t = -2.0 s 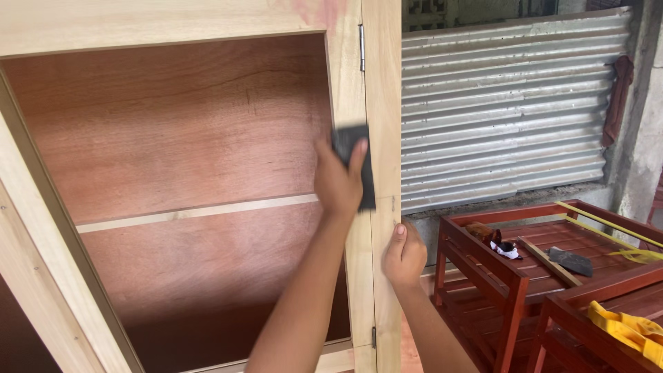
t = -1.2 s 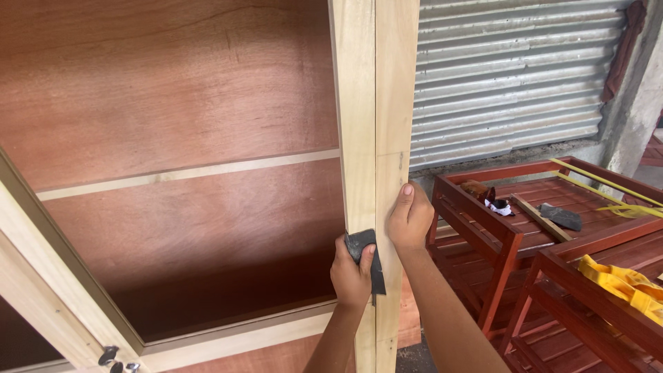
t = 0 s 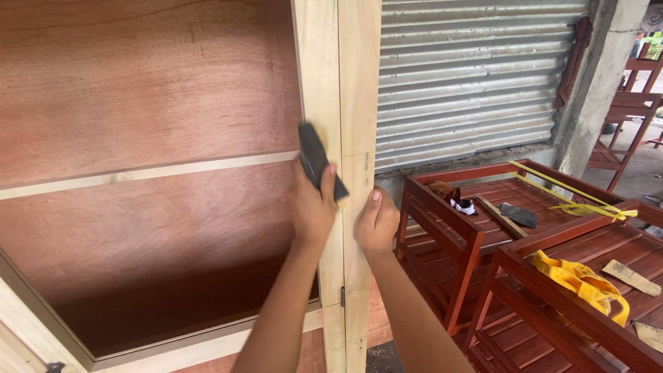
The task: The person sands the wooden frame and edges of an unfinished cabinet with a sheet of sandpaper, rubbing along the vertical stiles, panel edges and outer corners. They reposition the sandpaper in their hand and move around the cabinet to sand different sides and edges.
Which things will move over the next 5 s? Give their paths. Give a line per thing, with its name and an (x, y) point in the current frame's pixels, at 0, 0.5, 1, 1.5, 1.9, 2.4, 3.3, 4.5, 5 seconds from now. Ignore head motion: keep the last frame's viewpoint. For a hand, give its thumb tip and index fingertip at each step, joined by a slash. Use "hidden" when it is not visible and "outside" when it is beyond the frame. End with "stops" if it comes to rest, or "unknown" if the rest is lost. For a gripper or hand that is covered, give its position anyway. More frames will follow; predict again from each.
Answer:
dark grey sandpaper sheet: (320, 163) (321, 170) (316, 91) (325, 194) (331, 234) (318, 47) (320, 148) (327, 194) (332, 260)
left hand: (331, 165)/(309, 152) (323, 167)/(311, 156) (330, 89)/(307, 102) (335, 189)/(314, 190) (337, 225)/(323, 227) (331, 42)/(309, 66) (308, 137)/(312, 137) (336, 191)/(319, 184) (342, 252)/(323, 241)
right hand: (378, 190)/(366, 190) (375, 192)/(363, 196) (377, 187)/(365, 193) (376, 187)/(365, 190) (376, 185)/(366, 196) (375, 188)/(364, 196) (375, 190)/(364, 197) (368, 198)/(364, 198) (368, 197)/(365, 199)

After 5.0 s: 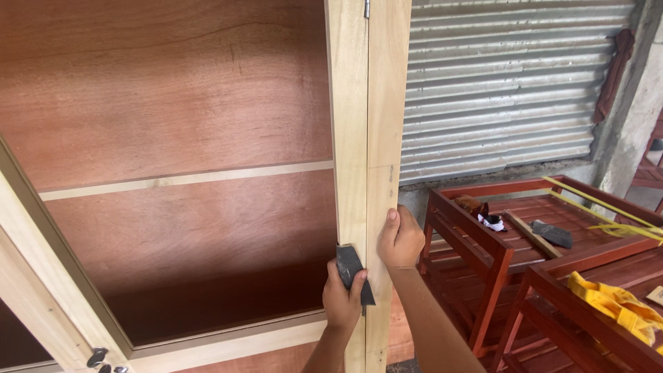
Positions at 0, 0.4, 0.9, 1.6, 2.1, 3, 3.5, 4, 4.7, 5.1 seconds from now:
dark grey sandpaper sheet: (354, 274) (349, 99) (353, 231) (352, 196) (352, 121) (287, 266) (159, 331) outside outside outside
left hand: (365, 266)/(345, 253) (363, 107)/(334, 103) (369, 229)/(344, 225) (364, 193)/(342, 191) (367, 126)/(341, 129) (289, 253)/(282, 256) (114, 324)/(152, 302) outside outside outside
right hand: (394, 210)/(390, 211) (396, 209)/(389, 208) (398, 206)/(390, 207) (397, 207)/(389, 211) (398, 207)/(391, 214) (386, 200)/(382, 201) (174, 306)/(165, 279) outside outside outside

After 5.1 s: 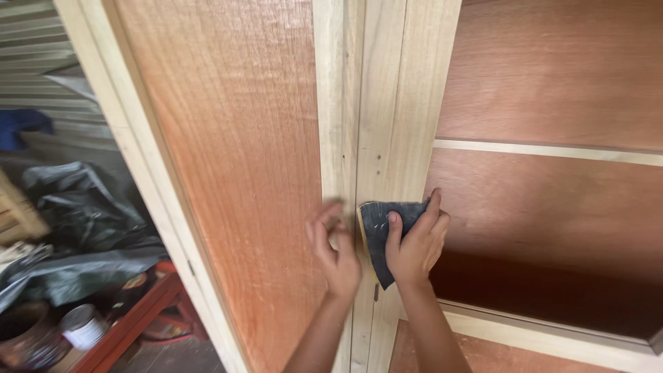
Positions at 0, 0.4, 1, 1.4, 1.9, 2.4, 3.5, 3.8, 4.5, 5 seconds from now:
dark grey sandpaper sheet: (392, 236) (428, 92) (413, 200) (410, 203) (447, 83) (428, 223) outside outside outside outside
left hand: (340, 224)/(340, 203) (355, 164)/(337, 131) (367, 174)/(345, 134) (368, 174)/(350, 136) (372, 172)/(352, 133) (380, 173)/(359, 135) outside outside outside outside
right hand: (392, 213)/(441, 191) (450, 50)/(506, 8) (430, 167)/(471, 142) (424, 171)/(474, 151) (476, 38)/(521, 4) (454, 190)/(490, 173) outside outside outside outside

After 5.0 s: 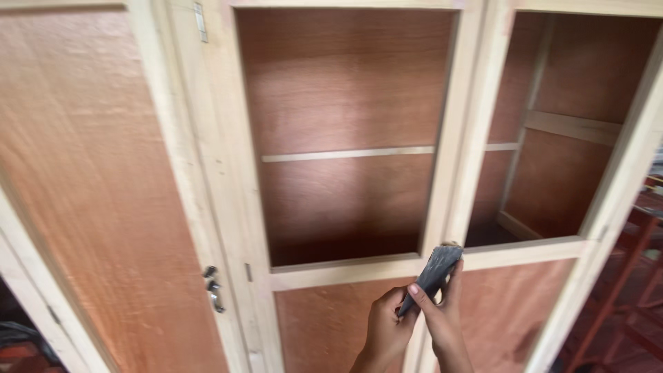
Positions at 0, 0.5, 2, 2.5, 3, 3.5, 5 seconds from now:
dark grey sandpaper sheet: (431, 278) (302, 268) (263, 144) (267, 146) (257, 126) (260, 158) (270, 109)
left hand: (421, 299)/(423, 283) (289, 303)/(302, 279) (217, 130)/(195, 101) (218, 133)/(196, 103) (221, 135)/(199, 103) (223, 135)/(206, 105) (228, 155)/(200, 131)
right hand: (413, 286)/(459, 260) (278, 267)/(328, 238) (246, 143)/(279, 132) (253, 142)/(289, 122) (246, 125)/(277, 93) (253, 159)/(279, 127) (257, 85)/(269, 75)

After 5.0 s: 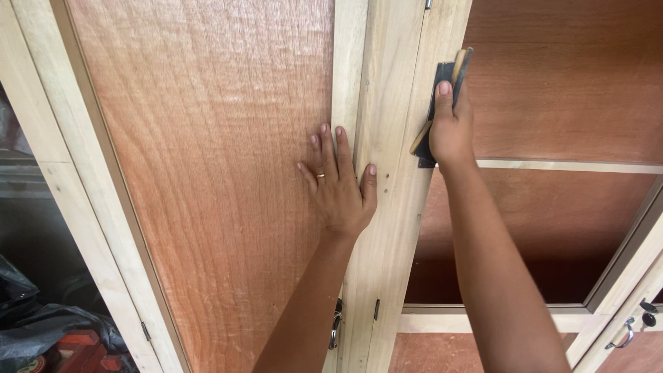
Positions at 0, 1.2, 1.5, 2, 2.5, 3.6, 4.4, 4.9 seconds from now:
dark grey sandpaper sheet: (442, 107) (401, 116) (381, 248) (396, 135) (408, 73) (402, 218) (423, 272) (360, 251)
left hand: (371, 163)/(337, 129) (349, 190)/(327, 156) (348, 190)/(327, 155) (348, 190)/(327, 157) (349, 191)/(330, 156) (347, 192)/(332, 158) (339, 209)/(315, 176) (349, 219)/(348, 221)
right hand: (442, 73)/(445, 59) (393, 119)/(410, 81) (365, 240)/(381, 206) (383, 141)/(402, 103) (399, 84)/(413, 41) (398, 213)/(402, 183) (432, 251)/(459, 222) (387, 235)/(391, 211)

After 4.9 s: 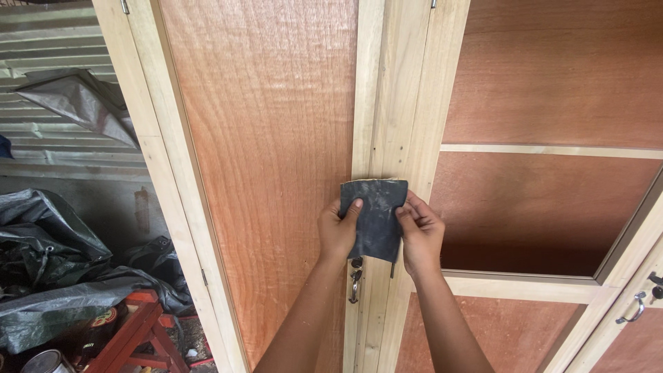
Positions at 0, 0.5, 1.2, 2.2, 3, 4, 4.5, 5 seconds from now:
dark grey sandpaper sheet: (373, 218) (371, 194) (384, 64) (371, 204) (376, 103) (382, 102) (386, 69) (388, 48)
left hand: (363, 189)/(364, 192) (389, 182)/(365, 150) (398, 58)/(374, 17) (389, 193)/(362, 166) (391, 95)/(367, 65) (397, 99)/(384, 61) (400, 63)/(389, 19) (402, 40)/outside
right hand: (398, 205)/(402, 185) (402, 182)/(405, 171) (434, 156)/(432, 154) (439, 154)/(430, 158) (435, 161)/(428, 161) (444, 116)/(439, 122) stops

